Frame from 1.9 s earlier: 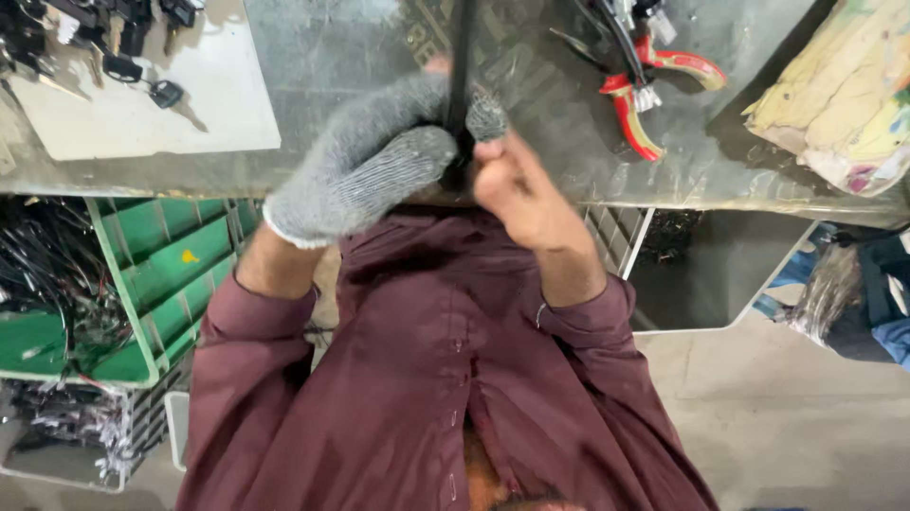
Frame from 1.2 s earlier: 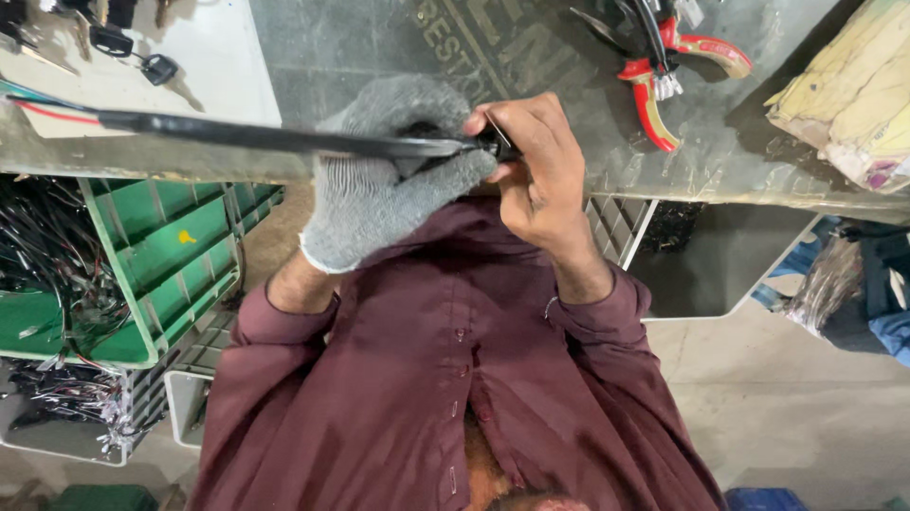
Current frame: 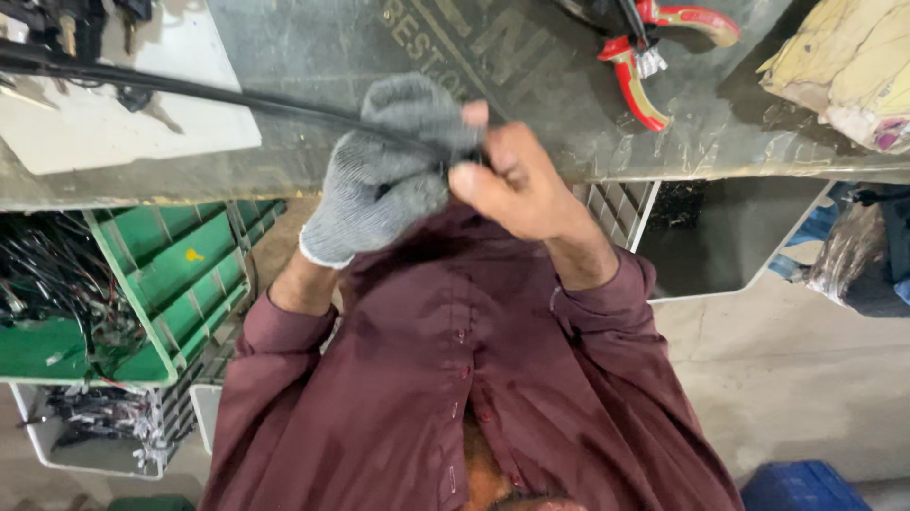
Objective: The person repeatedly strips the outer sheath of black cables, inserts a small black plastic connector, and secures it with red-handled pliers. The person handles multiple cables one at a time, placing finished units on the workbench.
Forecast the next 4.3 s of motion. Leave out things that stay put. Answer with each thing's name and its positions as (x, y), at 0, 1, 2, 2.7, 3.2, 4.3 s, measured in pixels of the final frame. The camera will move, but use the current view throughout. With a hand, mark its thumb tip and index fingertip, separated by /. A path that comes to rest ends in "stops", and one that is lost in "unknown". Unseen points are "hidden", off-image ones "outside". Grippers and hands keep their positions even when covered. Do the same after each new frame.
red and yellow needle-nose pliers: (638, 41) (664, 108) (523, 139) (518, 156) (496, 157) (514, 67)
black sheathed cable with switch end: (256, 102) (387, 24) (588, 69) (543, 66) (539, 58) hidden
left hand: (461, 205)/(475, 150) (395, 110)/(389, 66) (458, 223)/(455, 121) (434, 175)/(436, 119) (433, 170)/(422, 102) (142, 31)/outside
right hand: (461, 187)/(459, 190) (641, 132)/(685, 91) (469, 142)/(496, 114) (500, 159)/(515, 132) (477, 173)/(491, 128) unknown

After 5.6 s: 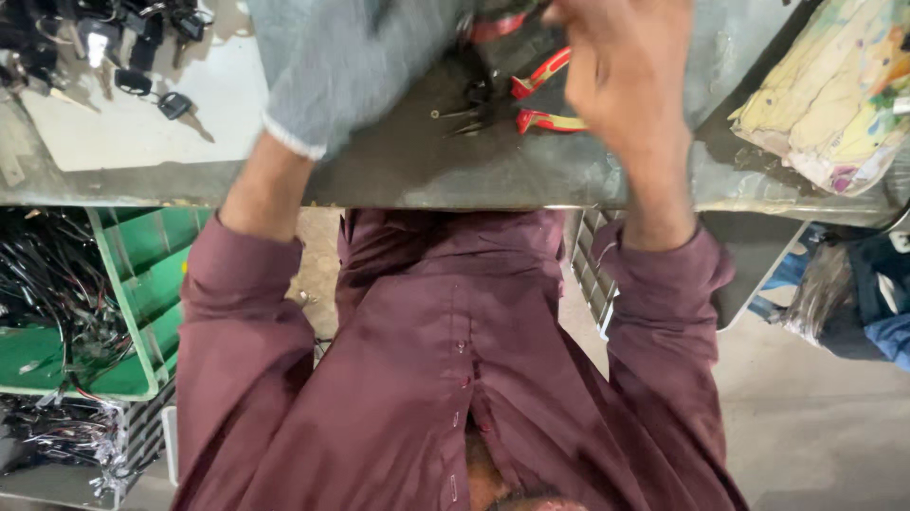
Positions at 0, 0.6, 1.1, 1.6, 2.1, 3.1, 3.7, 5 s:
black sheathed cable with switch end: (529, 17) (570, 129) (417, 181) (644, 286) (442, 59) (363, 85) (318, 248) (551, 137)
left hand: (446, 57)/(440, 42) (430, 135)/(444, 95) (413, 192)/(409, 148) (573, 305)/(582, 277) (430, 139)/(448, 111) (477, 166)/(461, 120) (474, 242)/(488, 201) (460, 193)/(458, 111)
right hand: (579, 35)/(566, 27) (650, 143)/(513, 171) (424, 218)/(435, 207) (882, 334)/(767, 293) (500, 151)/(499, 105) (492, 168)/(482, 148) (485, 233)/(451, 202) (508, 154)/(508, 138)

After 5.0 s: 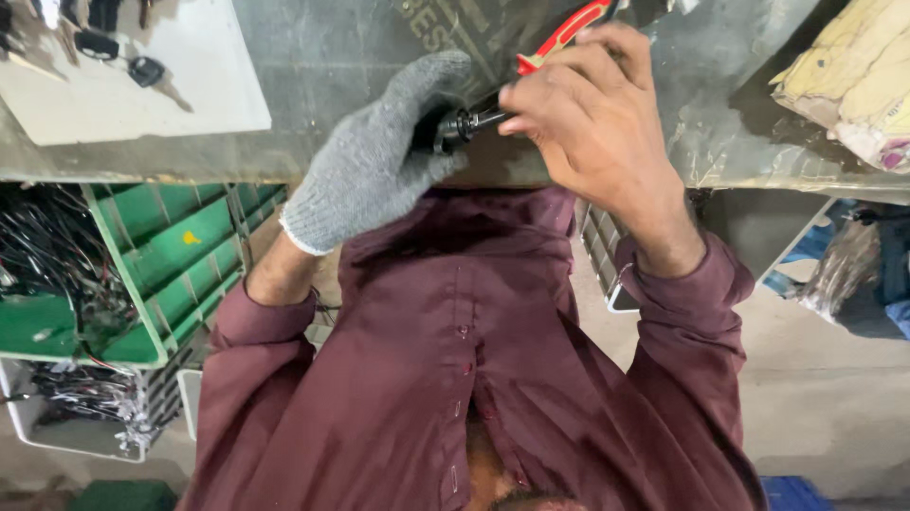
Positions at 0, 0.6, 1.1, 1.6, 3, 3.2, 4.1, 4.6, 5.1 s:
red and yellow needle-nose pliers: (542, 61) (542, 61) (542, 61) (542, 61) (542, 61) (542, 61) (555, 84) (493, 130) (494, 134)
black sheathed cable with switch end: (562, 102) (558, 109) (561, 87) (562, 83) (567, 86) (576, 82) (444, 35) (559, 56) (514, 44)
left hand: (459, 165)/(457, 72) (458, 148)/(461, 83) (461, 156)/(462, 97) (464, 151)/(465, 82) (463, 149)/(458, 84) (461, 159)/(454, 94) (373, 132)/(415, 90) (419, 163)/(427, 101) (460, 187)/(423, 88)
right hand: (514, 121)/(514, 103) (494, 125)/(501, 109) (488, 111)/(495, 105) (514, 115)/(522, 111) (488, 126)/(487, 103) (490, 122)/(476, 116) (520, 118)/(578, 65) (467, 133)/(489, 114) (455, 133)/(482, 108)

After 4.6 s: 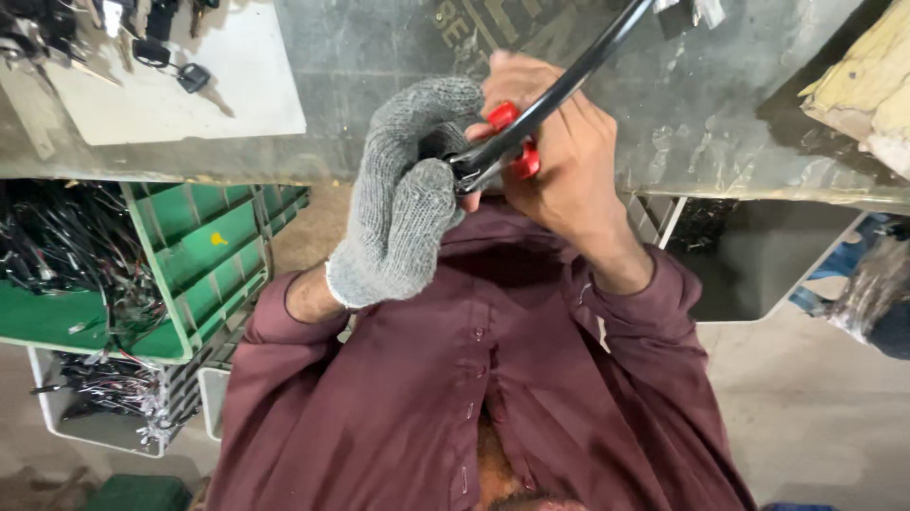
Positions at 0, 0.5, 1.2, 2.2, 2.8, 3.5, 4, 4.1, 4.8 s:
red and yellow needle-nose pliers: (516, 139) (517, 143) (501, 163) (558, 51) stops
black sheathed cable with switch end: (583, 68) (539, 57) (548, 57) (166, 53) hidden hidden hidden hidden hidden
black sheathed cable with switch end: hidden hidden hidden hidden (510, 21) (370, 260) (433, 104) (643, 211) outside
left hand: (444, 170)/(453, 111) (481, 195)/(449, 98) (442, 156)/(455, 99) (226, 52)/outside (422, 100)/(389, 10) (509, 160)/(529, 106) (478, 148)/(493, 131) (572, 264)/(572, 252) (451, 87)/(472, 62)
right hand: (490, 143)/(512, 124) (478, 143)/(505, 118) (476, 169)/(498, 122) unknown

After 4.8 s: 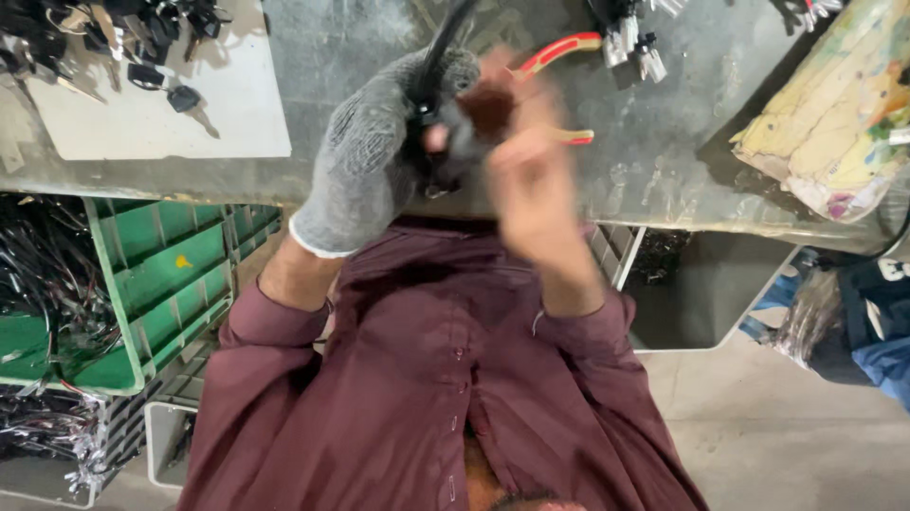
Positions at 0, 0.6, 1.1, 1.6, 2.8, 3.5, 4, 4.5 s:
red and yellow needle-nose pliers: (540, 82) (540, 82) (540, 82) (540, 82) (518, 106) (522, 161) (515, 167) (511, 172)
black sheathed cable with switch end: (448, 35) (289, 145) (372, 93) (446, 98) (446, 84) (573, 113) (559, 102) (515, 92)
left hand: (427, 123)/(446, 102) (453, 182)/(415, 121) (459, 174)/(420, 120) (484, 190)/(481, 123) (424, 166)/(437, 144) (493, 237)/(474, 129) (479, 225)/(458, 113) (481, 201)/(449, 118)
right hand: (516, 119)/(534, 65) (477, 188)/(478, 137) (475, 185)/(469, 136) (492, 192)/(480, 181) (491, 145)/(534, 80) (486, 143)/(501, 119) (475, 147)/(509, 142) (482, 168)/(503, 147)

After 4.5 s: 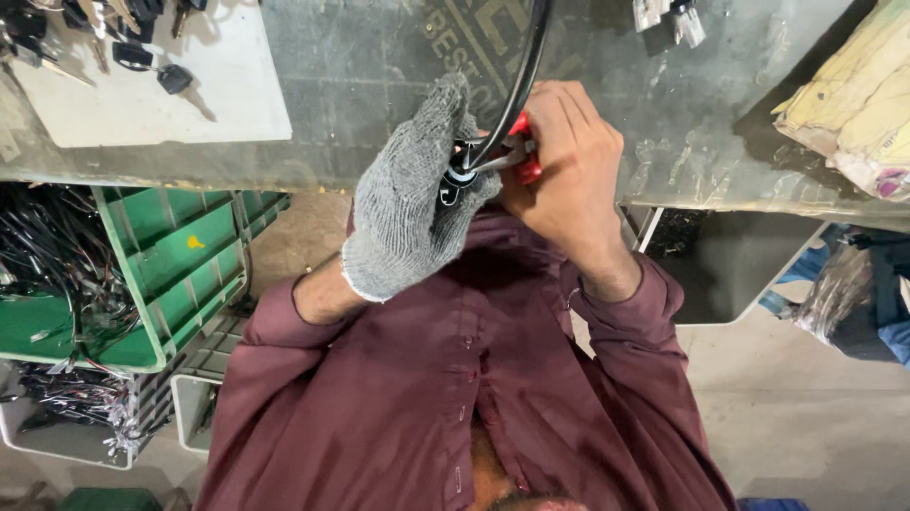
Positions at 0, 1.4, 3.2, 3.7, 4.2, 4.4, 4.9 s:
red and yellow needle-nose pliers: (525, 149) hidden (557, 61) stops
black sheathed cable with switch end: (530, 60) (614, 135) hidden hidden hidden hidden hidden
black sheathed cable with switch end: hidden hidden hidden (577, 58) (632, 124) (596, 132) (544, 222)
left hand: (493, 181)/(457, 91) (485, 254)/(515, 150) (414, 63)/outside (507, 184)/(501, 134) (493, 167)/(520, 155) (500, 113)/(527, 102) (538, 166)/(559, 105)
right hand: (493, 145)/(516, 121) (474, 166)/(505, 149) outside outside (670, 110)/(585, 136) (679, 114)/(612, 107) (545, 245)/(549, 226)

